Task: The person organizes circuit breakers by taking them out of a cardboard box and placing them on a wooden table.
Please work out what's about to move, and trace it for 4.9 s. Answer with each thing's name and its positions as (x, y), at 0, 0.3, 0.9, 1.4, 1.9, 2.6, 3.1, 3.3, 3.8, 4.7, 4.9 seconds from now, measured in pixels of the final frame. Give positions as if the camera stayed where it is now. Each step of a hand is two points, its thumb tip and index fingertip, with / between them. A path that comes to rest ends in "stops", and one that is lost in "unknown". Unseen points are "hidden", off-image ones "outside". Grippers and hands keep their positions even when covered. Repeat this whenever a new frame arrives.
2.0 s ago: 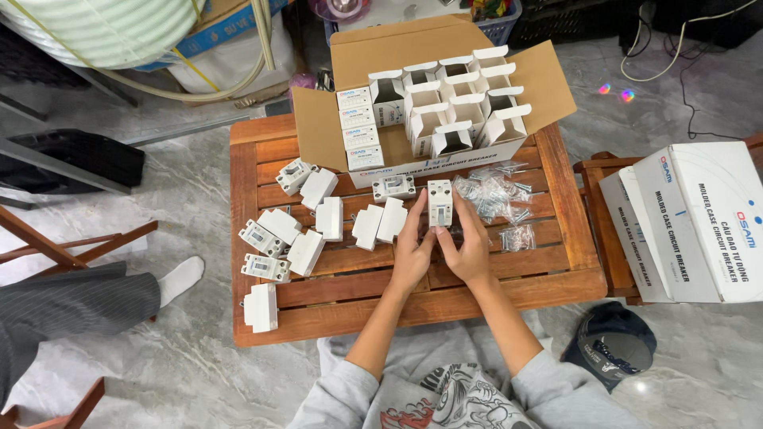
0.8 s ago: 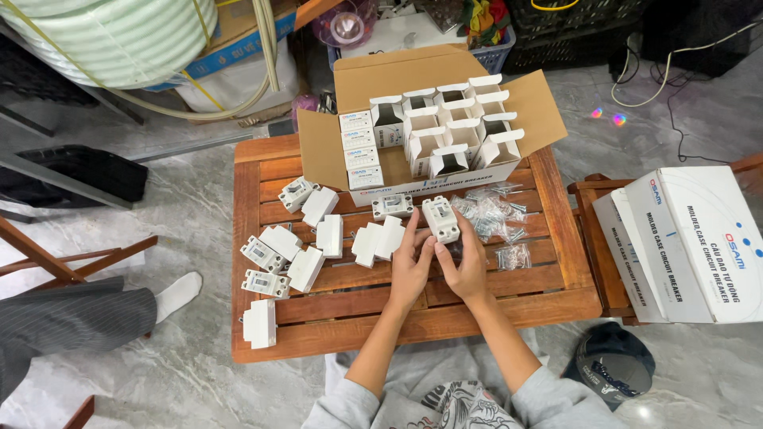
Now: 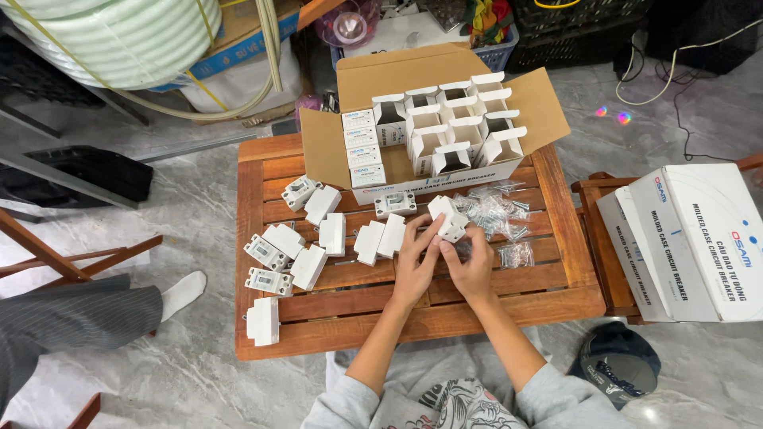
left hand: (436, 239)/(440, 214) (436, 237)/(442, 214) (436, 237)/(442, 214) (435, 236)/(432, 208) (436, 244)/(426, 209) stops
right hand: (442, 241)/(459, 239) (441, 244)/(458, 242) (443, 241)/(465, 221) (442, 244)/(464, 219) (440, 248)/(464, 227) (444, 241)/(472, 232) (439, 237)/(454, 214) stops

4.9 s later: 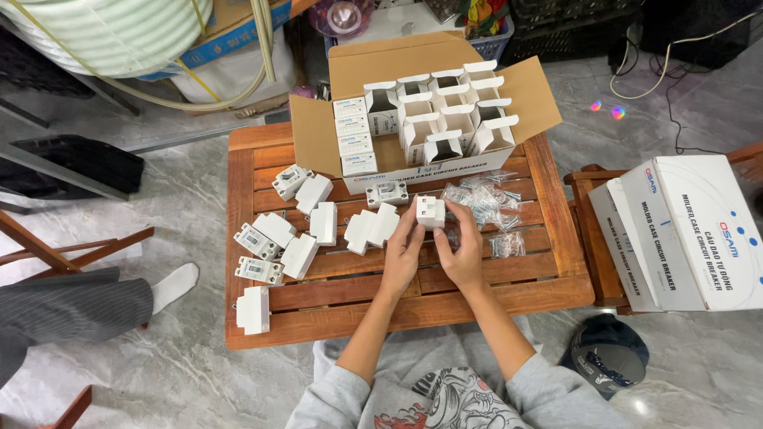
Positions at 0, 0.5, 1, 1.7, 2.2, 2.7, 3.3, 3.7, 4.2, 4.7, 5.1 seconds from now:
white circuit breaker: (430, 212) (435, 218) (446, 215) (440, 214) (434, 216) (430, 214) (429, 213) (429, 214) (432, 212) (436, 219) (442, 213)
left hand: (422, 226)/(418, 197) (427, 228)/(424, 197) (427, 227)/(433, 207) (426, 228)/(427, 202) (418, 224)/(419, 199) (412, 222)/(417, 199) (413, 222)/(415, 197) (416, 224)/(415, 197) (421, 225)/(419, 197) (429, 227)/(424, 202) (432, 228)/(427, 202)
right hand: (436, 226)/(445, 201) (440, 225)/(449, 203) (455, 221)/(459, 200) (456, 217)/(450, 201) (449, 222)/(447, 204) (439, 228)/(440, 206) (429, 234)/(440, 201) (430, 236)/(441, 204) (428, 237)/(444, 202) (431, 233)/(447, 201) (446, 223)/(449, 206)

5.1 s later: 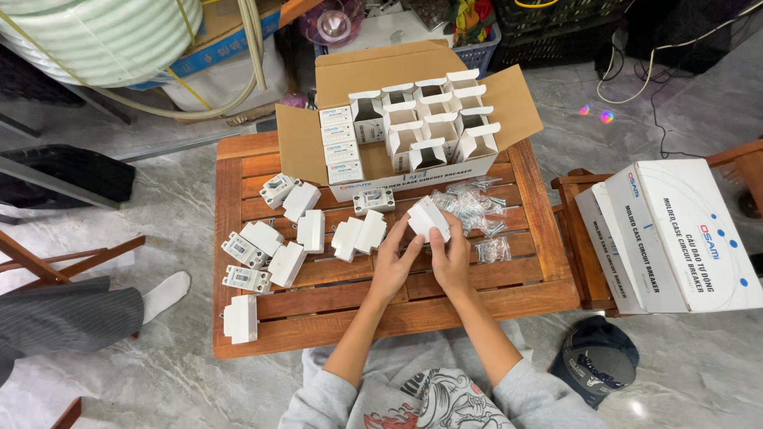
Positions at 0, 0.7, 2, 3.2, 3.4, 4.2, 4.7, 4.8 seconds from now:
white circuit breaker: (428, 220) (425, 221) (416, 223) (448, 218) (446, 219) (456, 217) (392, 268) (402, 258)
small white product box: (367, 118) (367, 118) (367, 118) (367, 118) (369, 115) (386, 216) (393, 255) (405, 249)
left hand: (419, 236)/(413, 209) (415, 232)/(409, 203) (399, 229)/(408, 211) (426, 210)/(434, 195) (388, 128)/(374, 115) (381, 216)/(366, 193) (429, 278)/(387, 236) (429, 279)/(384, 238)
right hand: (433, 230)/(436, 214) (440, 230)/(428, 210) (430, 231)/(425, 216) (431, 229)/(458, 210) (429, 230)/(452, 211) (443, 227)/(462, 211) (384, 284)/(405, 255) (392, 273)/(414, 247)

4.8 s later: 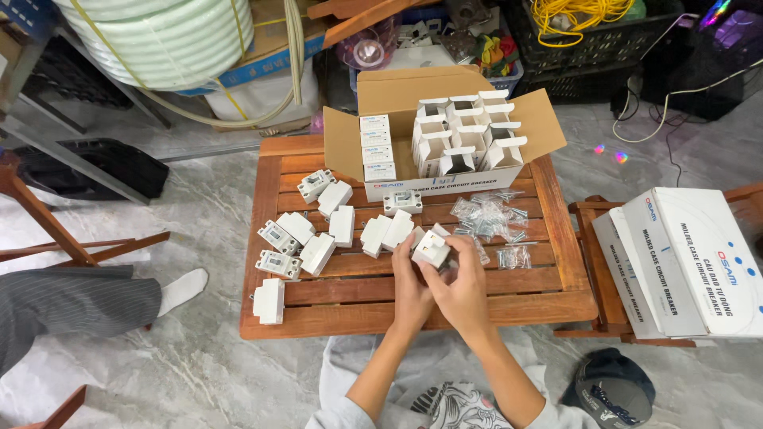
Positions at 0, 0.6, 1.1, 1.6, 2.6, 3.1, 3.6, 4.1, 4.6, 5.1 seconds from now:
small clear bag of screws: hidden hidden (513, 211) (514, 209) (428, 251) hidden hidden hidden hidden hidden
left hand: (453, 275)/(413, 233) (449, 271)/(418, 241) (446, 270)/(418, 239) (455, 270)/(416, 239) (448, 274)/(416, 240) (448, 273)/(417, 237) (447, 273)/(406, 235) (453, 264)/(430, 247) (444, 265)/(419, 234) (448, 269)/(421, 244)
right hand: (421, 263)/(444, 240) (423, 256)/(428, 231) (428, 266)/(424, 257) (511, 196)/(513, 194) (426, 275)/(420, 253) (447, 266)/(435, 264) (443, 267)/(423, 252) (455, 259)/(456, 244) (437, 253)/(435, 244) (435, 257)/(435, 251)

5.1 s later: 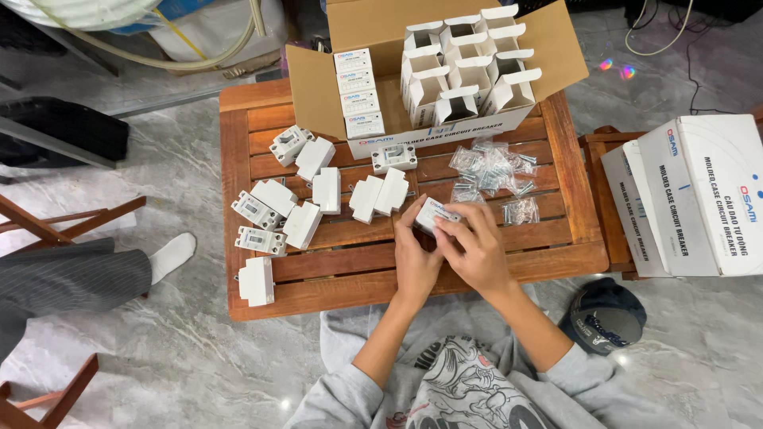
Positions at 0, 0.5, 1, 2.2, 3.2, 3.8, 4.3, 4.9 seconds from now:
small white product box: (436, 218) (438, 217) (442, 217) (384, 29) (383, 63) stops
white circuit breaker: (391, 192) (391, 192) (391, 192) (391, 192) (396, 190) (426, 206) (431, 187) (427, 189)
left hand: (453, 235)/(421, 210) (452, 235)/(420, 210) (438, 234)/(438, 204) (378, 41)/(373, 10) (398, 176)/(402, 151) (439, 221)/(434, 188) (417, 181)/(430, 166) (414, 184)/(428, 171)
right hand: (438, 225)/(439, 220) (435, 229)/(435, 222) (450, 232)/(454, 209) (471, 213)/(468, 202) (386, 218)/(406, 178) (416, 246)/(449, 220) (435, 209)/(446, 189) (428, 210)/(442, 188)

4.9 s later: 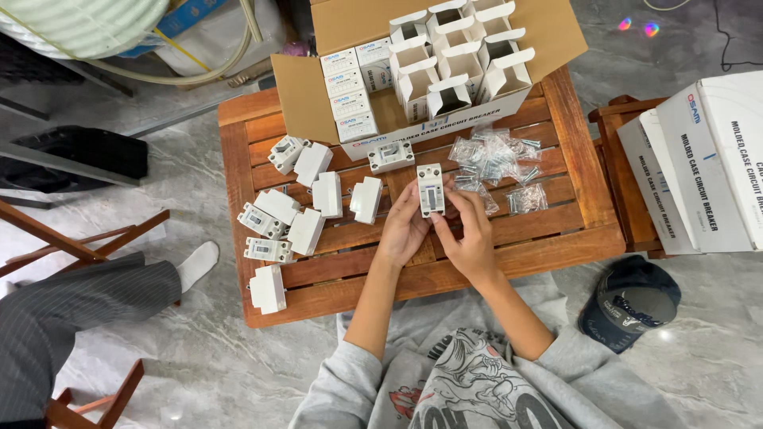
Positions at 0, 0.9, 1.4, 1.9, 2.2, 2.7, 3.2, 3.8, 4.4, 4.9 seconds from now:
left hand: (418, 187)/(432, 171) (415, 187)/(427, 180) (416, 187)/(425, 183) (416, 191)/(425, 185) (416, 190)/(425, 178) (418, 190)/(422, 163) (414, 189)/(421, 168) (416, 188)/(427, 178) (414, 189)/(423, 192) (415, 185)/(426, 183)

